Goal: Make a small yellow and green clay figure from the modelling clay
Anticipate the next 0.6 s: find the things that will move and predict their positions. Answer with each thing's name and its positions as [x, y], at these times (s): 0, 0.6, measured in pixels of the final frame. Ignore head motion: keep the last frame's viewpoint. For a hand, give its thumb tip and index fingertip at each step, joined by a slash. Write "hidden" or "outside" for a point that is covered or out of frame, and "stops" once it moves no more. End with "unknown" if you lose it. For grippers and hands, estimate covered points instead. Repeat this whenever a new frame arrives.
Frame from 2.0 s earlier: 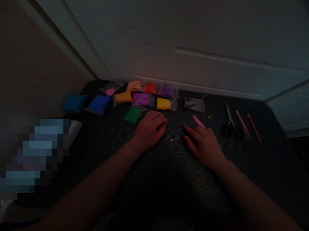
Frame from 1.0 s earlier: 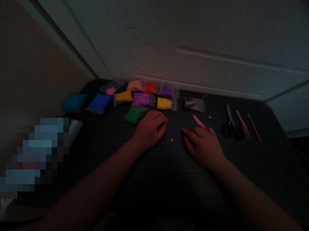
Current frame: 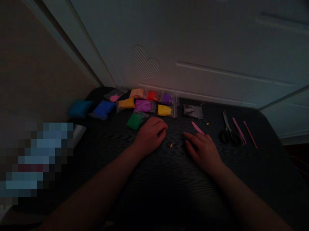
right hand: [188, 144]/[184, 134] [198, 136]/[195, 134]

